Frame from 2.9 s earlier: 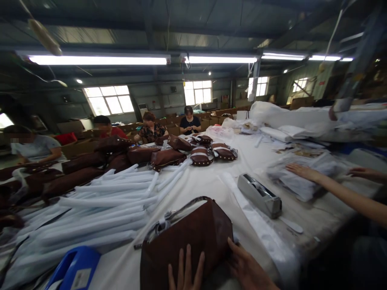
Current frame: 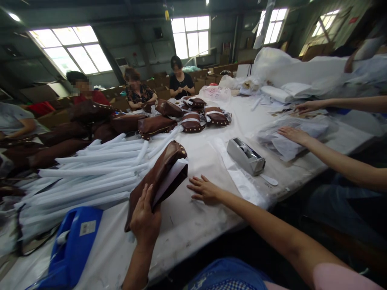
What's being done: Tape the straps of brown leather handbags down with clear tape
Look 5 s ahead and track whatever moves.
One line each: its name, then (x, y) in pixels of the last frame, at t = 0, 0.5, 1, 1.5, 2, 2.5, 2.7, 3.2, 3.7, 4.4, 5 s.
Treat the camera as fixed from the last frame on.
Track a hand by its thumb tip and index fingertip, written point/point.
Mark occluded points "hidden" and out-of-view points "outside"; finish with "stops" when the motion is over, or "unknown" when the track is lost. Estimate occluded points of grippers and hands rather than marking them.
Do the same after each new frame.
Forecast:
brown leather handbag: (157, 184) (173, 191) (178, 194) (175, 194) (173, 194) (176, 195) (177, 194) (178, 193) (177, 193) (178, 193) (174, 195)
translucent plastic strip: (198, 193) (195, 174) (193, 159) (183, 162) (195, 176) (190, 181) (191, 181) (194, 189) (194, 189) (196, 191) (189, 183)
left hand: (156, 201)/(150, 186) (169, 213)/(180, 196) (178, 211)/(187, 198) (176, 211)/(184, 199) (174, 211)/(184, 199) (175, 211)/(185, 199) (177, 212)/(186, 199) (189, 208)/(197, 195) (189, 208)/(197, 195) (191, 208)/(200, 198) (194, 208)/(199, 199)

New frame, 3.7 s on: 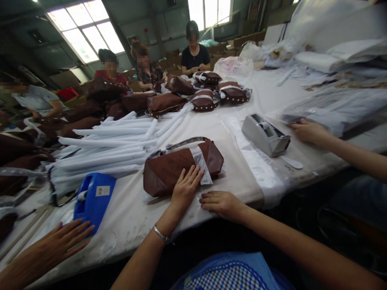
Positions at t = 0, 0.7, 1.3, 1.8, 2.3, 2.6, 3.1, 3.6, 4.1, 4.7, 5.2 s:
translucent plastic strip: (201, 164) (202, 167) (195, 158) (197, 158) (200, 163) (202, 164) (202, 163) (202, 163) (201, 164) stops
right hand: (209, 209)/(200, 208) (227, 208)/(216, 208) (200, 174)/(192, 159) (197, 160)/(189, 151) (189, 151)/(185, 147) (179, 148)/(187, 152) (187, 147)/(194, 149) (199, 148)/(200, 149) (223, 204)/(210, 191) (211, 189)/(203, 180) (210, 181)/(201, 183)

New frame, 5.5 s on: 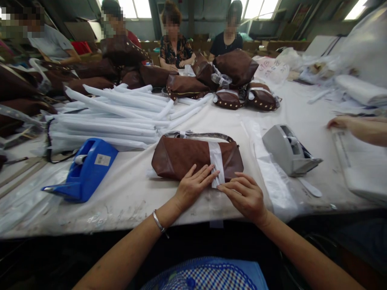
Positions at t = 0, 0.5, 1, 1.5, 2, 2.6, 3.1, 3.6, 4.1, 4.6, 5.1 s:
piece of clear tape: hidden hidden hidden hidden hidden hidden hidden hidden (318, 169) (313, 179) (222, 175)
right hand: (227, 189)/(217, 189) (221, 190)/(215, 187) (226, 217)/(218, 204) (224, 218)/(215, 213) (228, 185)/(222, 182) (218, 160)/(219, 161) (231, 153)/(230, 151) (304, 147)/(303, 152) (336, 163)/(330, 165) (321, 181)/(314, 177) (227, 178)/(225, 177)

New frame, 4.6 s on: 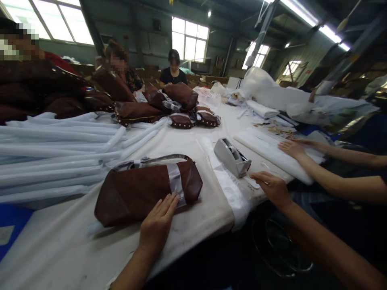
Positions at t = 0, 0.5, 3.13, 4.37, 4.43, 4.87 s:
brown leather handbag: (149, 192) (148, 189) (158, 193) (146, 181) (146, 180) (142, 170)
translucent plastic strip: (175, 184) (174, 184) (183, 182) (169, 163) (169, 162) (153, 149)
translucent plastic strip: hidden hidden hidden (206, 200) (204, 196) (180, 212)
piece of clear tape: (249, 177) (181, 199) hidden hidden hidden hidden
left hand: (168, 209)/(179, 196) (169, 210)/(178, 197) (136, 225)/(147, 210) (124, 220)/(126, 201) (124, 220)/(125, 201) (117, 209)/(105, 194)
right hand: (253, 178)/(249, 176) (185, 202)/(185, 200) (163, 196)/(155, 200) (207, 206)/(201, 206) (206, 196)/(202, 190) (162, 202)/(160, 183)

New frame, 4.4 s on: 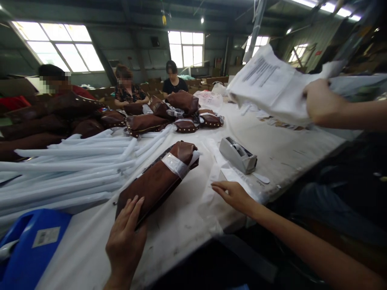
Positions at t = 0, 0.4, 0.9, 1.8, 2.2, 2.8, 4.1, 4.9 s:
brown leather handbag: (157, 182) (153, 173) (187, 185) (185, 191) (175, 196) (181, 195) (178, 192) (183, 192)
translucent plastic strip: (175, 164) (161, 154) (204, 177) (209, 193) (202, 196) (209, 194) (190, 178) (197, 184)
translucent plastic strip: (212, 193) (191, 211) (178, 193) (163, 172) (162, 172) (161, 173) (158, 200) (167, 208)
left hand: (142, 217)/(141, 200) (135, 208)/(125, 195) (161, 219)/(172, 207) (165, 225)/(177, 213) (165, 225)/(176, 213) (166, 226)/(176, 213) (170, 224)/(175, 212) (164, 229)/(170, 214)
right hand: (213, 193)/(209, 188) (173, 202)/(171, 185) (210, 153)/(213, 155) (167, 180)/(165, 174) unknown

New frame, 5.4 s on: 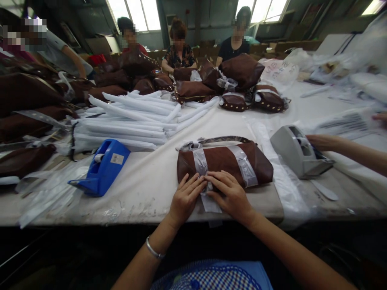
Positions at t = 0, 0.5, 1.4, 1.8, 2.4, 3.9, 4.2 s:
brown leather handbag: (224, 165) (225, 165) (224, 166) (224, 167) (223, 165) (219, 165) (215, 166)
right hand: (212, 191)/(206, 179) (213, 190)/(205, 178) (218, 223)/(205, 220) (218, 214)/(207, 211) (203, 177)/(203, 178) (207, 170)/(208, 166) (291, 156)/(290, 151)

